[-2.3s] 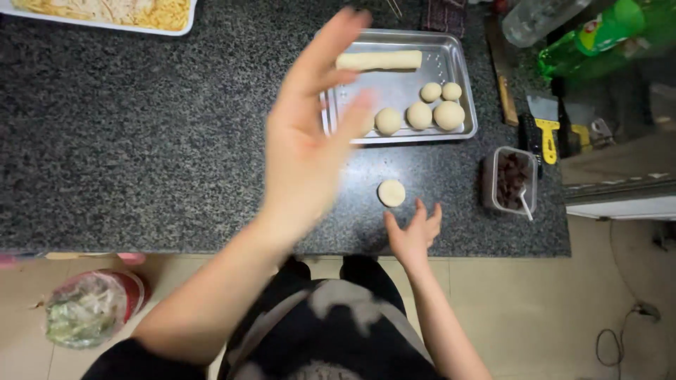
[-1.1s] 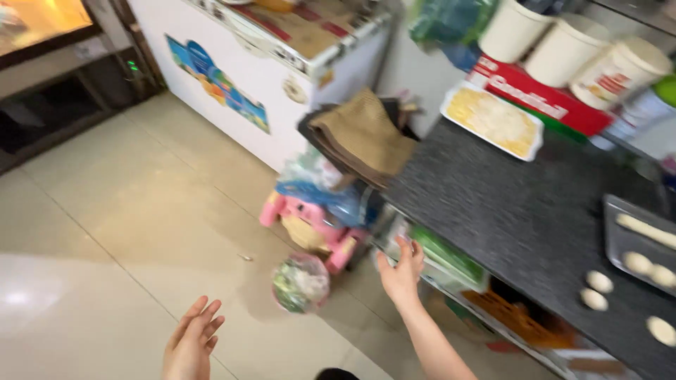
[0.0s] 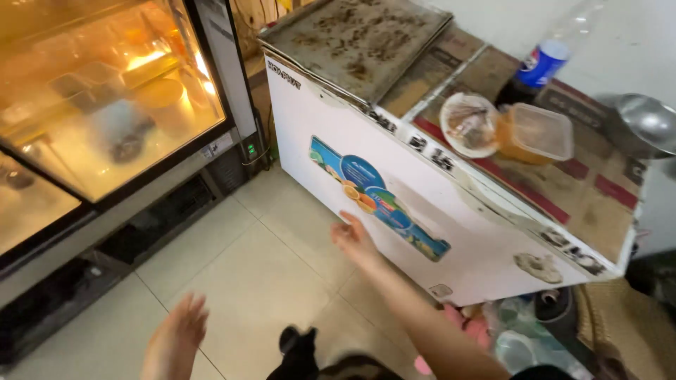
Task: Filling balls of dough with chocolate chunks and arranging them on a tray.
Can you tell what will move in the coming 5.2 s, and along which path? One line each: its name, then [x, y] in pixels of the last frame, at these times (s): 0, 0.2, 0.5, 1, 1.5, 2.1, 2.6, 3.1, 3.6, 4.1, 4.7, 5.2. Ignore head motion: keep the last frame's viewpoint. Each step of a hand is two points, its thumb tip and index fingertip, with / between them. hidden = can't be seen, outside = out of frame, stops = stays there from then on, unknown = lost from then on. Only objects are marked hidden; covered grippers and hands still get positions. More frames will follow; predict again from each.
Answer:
large stained baking sheet: [354, 37] [354, 37] [354, 37] [422, 118] [551, 272] outside outside outside outside outside outside outside
left hand: [179, 303]/[189, 298] [191, 241]/[206, 232] [232, 186]/[245, 180] [260, 202]/[267, 194] [402, 195]/[409, 210] [469, 305]/[470, 309] outside outside outside outside outside outside
right hand: [334, 231]/[339, 211] [332, 214]/[337, 202] [348, 187]/[339, 183] [380, 212]/[379, 214] outside outside outside outside outside outside outside outside

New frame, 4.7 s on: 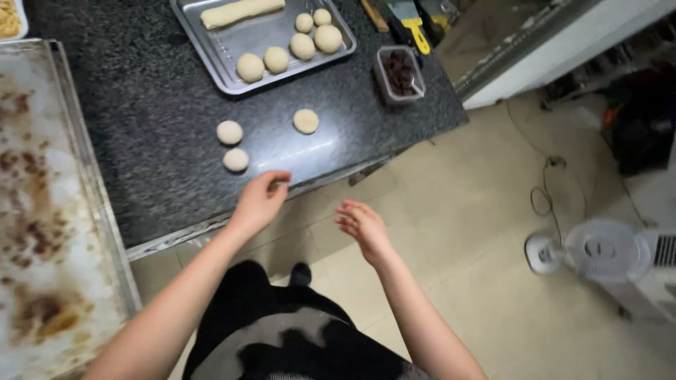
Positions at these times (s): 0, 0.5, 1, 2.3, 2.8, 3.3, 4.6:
flattened dough round: [305, 120] [311, 126] [295, 105] [309, 113] [307, 116] [329, 109] [353, 97]
left hand: [283, 183]/[286, 174] [314, 125]/[309, 110] [299, 107]/[299, 96] [322, 85]/[320, 84] [316, 89]/[314, 86] [344, 82]/[344, 84] [370, 73]/[369, 74]
right hand: [351, 208]/[346, 203] [397, 141]/[386, 150] [354, 101]/[349, 105] [399, 49]/[409, 49] [406, 54]/[410, 51] [401, 71]/[403, 70] [410, 55]/[411, 50]

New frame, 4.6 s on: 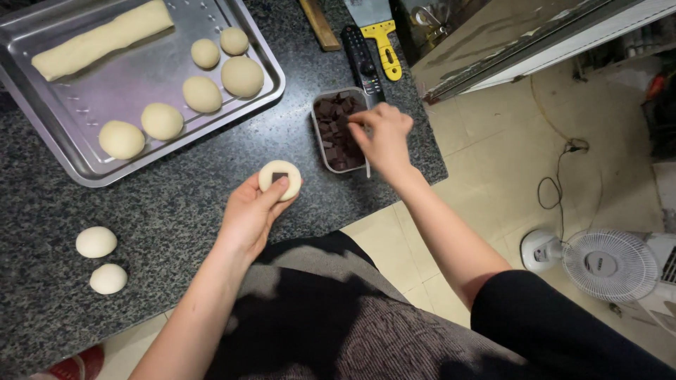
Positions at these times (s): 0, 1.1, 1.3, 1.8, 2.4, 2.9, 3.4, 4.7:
flattened dough round: [280, 180] [287, 183] [288, 180] [279, 178] [282, 185] [285, 188] [284, 197] [253, 190]
small chocolate chunk: hidden [340, 137] [297, 161] [285, 181] [287, 187] hidden hidden hidden
left hand: [283, 180]/[288, 170] [267, 172]/[286, 170] [262, 168]/[286, 167] [275, 174]/[286, 165] [282, 182]/[288, 163] [287, 185]/[286, 160] [286, 194]/[285, 163] [238, 164]/[272, 175]
right hand: [353, 127]/[354, 120] [341, 142]/[341, 137] [311, 169]/[314, 161] [295, 195]/[293, 183] [301, 193]/[299, 180] [295, 193]/[297, 185] [291, 201]/[298, 192] [267, 186]/[263, 172]

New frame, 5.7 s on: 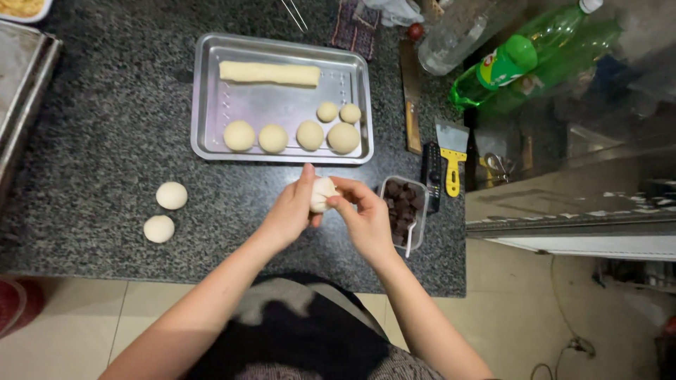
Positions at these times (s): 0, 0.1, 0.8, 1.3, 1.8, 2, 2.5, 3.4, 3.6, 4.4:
flattened dough round: [321, 194] [320, 198] [307, 236] [227, 188] [226, 199] stops
small dough ball: [327, 112] [327, 112] [327, 112] [327, 112] [327, 112] [327, 112] [332, 134] hidden hidden [309, 218]
left hand: [307, 168]/[327, 202] [307, 168]/[326, 207] [325, 199]/[314, 238] [245, 189]/[224, 181] [308, 147]/[307, 126] [332, 116]/[331, 92] [339, 145]/[338, 128] [346, 225]/[347, 187] [346, 222]/[348, 186] [303, 234]/[308, 221]
right hand: [333, 197]/[335, 183] [332, 198]/[333, 189] [311, 228]/[326, 208] [319, 225]/[330, 221] [334, 220]/[342, 199] [338, 219]/[345, 200] [342, 224]/[349, 205] [416, 246]/[419, 237] [438, 242]/[441, 240] [406, 201]/[419, 210]

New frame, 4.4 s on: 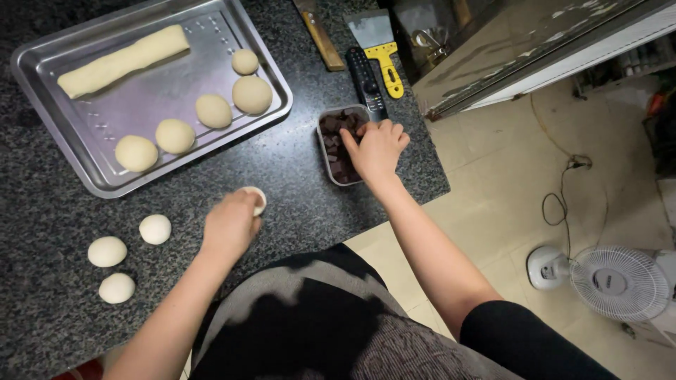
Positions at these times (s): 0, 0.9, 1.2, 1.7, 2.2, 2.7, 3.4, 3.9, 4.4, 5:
small dough ball: [254, 199] [294, 193] [281, 201] [254, 202] [253, 201] [258, 205] [254, 208] [254, 209] [254, 209] [265, 205]
square chocolate chunk: hidden [298, 182] [284, 197] [256, 199] [248, 199] [254, 202] [250, 205] [251, 205] [250, 205] [262, 202]
left hand: [256, 219]/[253, 204] [271, 181]/[295, 174] [269, 191]/[286, 183] [247, 197]/[251, 184] [235, 194]/[248, 187] [240, 200]/[254, 192] [240, 204]/[252, 195] [241, 205]/[252, 196] [240, 206]/[253, 198] [247, 203]/[261, 191]
right hand: [343, 133]/[362, 135] [310, 190]/[307, 174] [292, 214]/[289, 187] [366, 140]/[368, 135] [347, 147]/[355, 142] [351, 151]/[356, 139] [348, 139]/[359, 136] [345, 141]/[349, 136] [339, 144]/[346, 137] [328, 151]/[324, 147]

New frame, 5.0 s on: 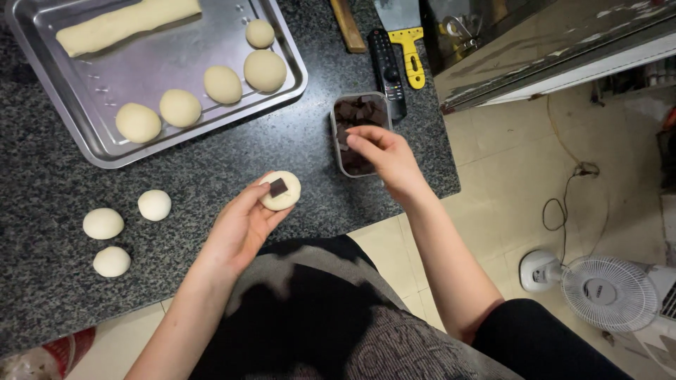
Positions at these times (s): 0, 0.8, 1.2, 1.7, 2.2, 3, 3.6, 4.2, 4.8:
small dough ball: [280, 190] [281, 186] [272, 187] [275, 188] [274, 189] [271, 194] [271, 191] [276, 191] [293, 191]
square chocolate chunk: [278, 187] [280, 182] [271, 184] [273, 185] [273, 186] [270, 191] [269, 189] [274, 188] [296, 188]
dark chocolate chunk: [345, 138] [288, 185] [357, 146] hidden hidden hidden hidden hidden hidden
left hand: [263, 186]/[278, 175] [260, 183]/[280, 168] [258, 186]/[270, 173] [260, 187]/[273, 175] [259, 187]/[271, 176] [257, 191]/[269, 179] [257, 190]/[270, 177] [261, 188]/[274, 176] [285, 189]/[296, 174]
right hand: [352, 140]/[347, 135] [298, 194]/[297, 180] [360, 150]/[362, 140] [364, 146]/[363, 138] [365, 148]/[357, 144] [362, 150]/[356, 142] [377, 150]/[377, 148] [379, 147]/[381, 145] [306, 194]/[311, 188]

